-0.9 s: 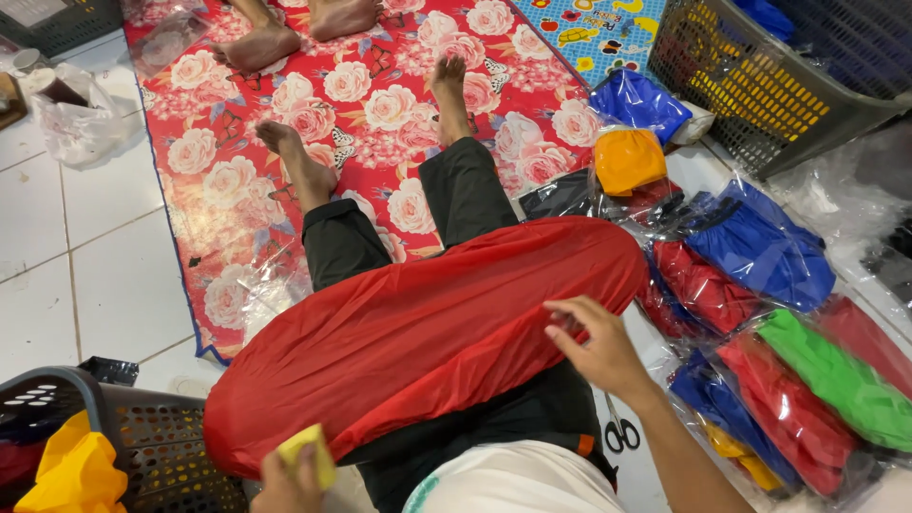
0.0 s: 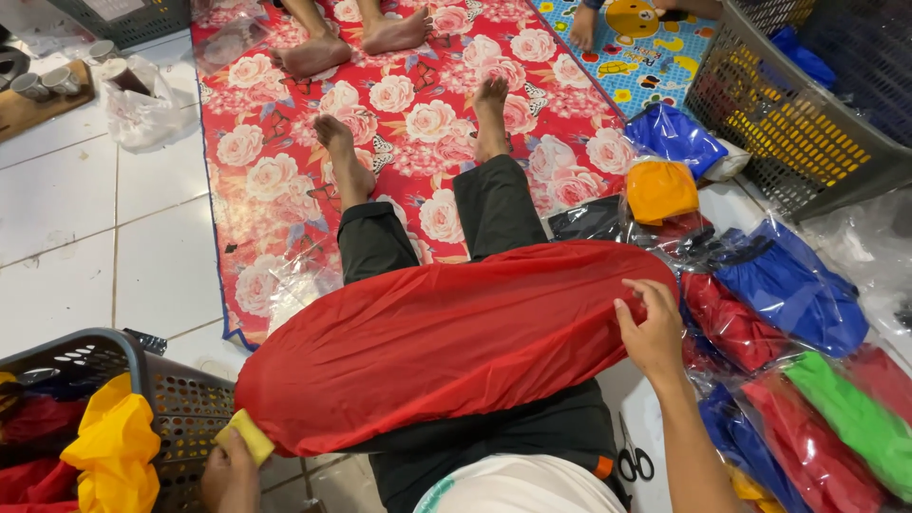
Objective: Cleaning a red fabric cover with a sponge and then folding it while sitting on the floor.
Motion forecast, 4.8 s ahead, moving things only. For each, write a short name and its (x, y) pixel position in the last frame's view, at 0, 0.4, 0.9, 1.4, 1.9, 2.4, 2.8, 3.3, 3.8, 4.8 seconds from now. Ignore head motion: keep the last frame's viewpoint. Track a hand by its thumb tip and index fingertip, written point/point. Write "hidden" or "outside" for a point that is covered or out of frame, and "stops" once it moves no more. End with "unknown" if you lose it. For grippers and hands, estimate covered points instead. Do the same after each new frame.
yellow sponge: (247, 436) (262, 480) (270, 484) (258, 463) (234, 455) (203, 471) (242, 472) (275, 468) (233, 430) (213, 446)
left hand: (229, 430)/(242, 458) (228, 419)/(238, 438) (244, 467)/(252, 479) (247, 453)/(255, 469) (229, 449)/(233, 465) (199, 475)/(175, 493) (235, 469)/(221, 476) (253, 467)/(257, 471) (220, 433)/(213, 426) (205, 453)/(183, 460)
right hand: (621, 300)/(625, 282) (624, 306)/(628, 289) (617, 294)/(620, 277) (585, 288)/(589, 269) (599, 294)/(603, 283) (593, 292)/(597, 281) stops

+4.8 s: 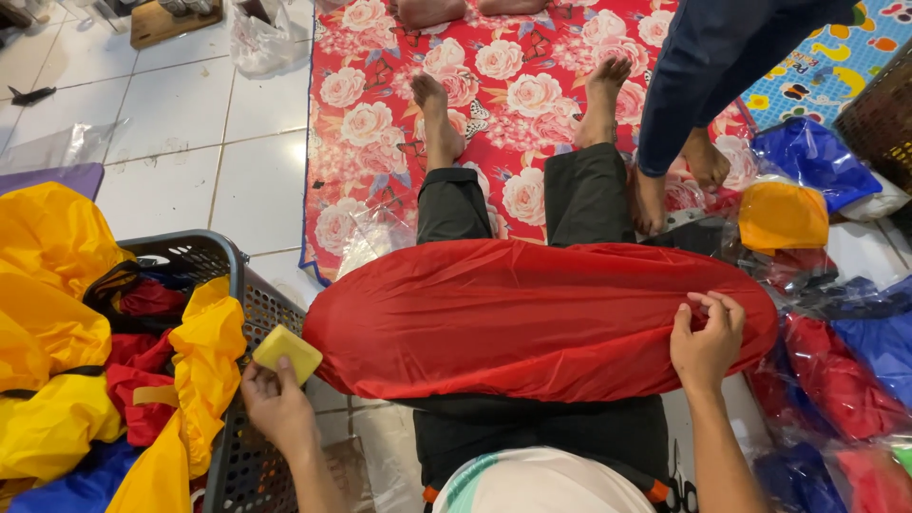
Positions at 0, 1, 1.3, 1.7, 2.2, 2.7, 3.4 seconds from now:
yellow sponge: (288, 355) (299, 368) (346, 400) (313, 388) (294, 373) (292, 366) (287, 333)
left hand: (281, 359)/(261, 360) (303, 379)/(285, 370) (344, 383)/(331, 382) (299, 386)/(290, 383) (297, 381)/(272, 379) (305, 370)/(271, 364) (289, 336)/(271, 319)

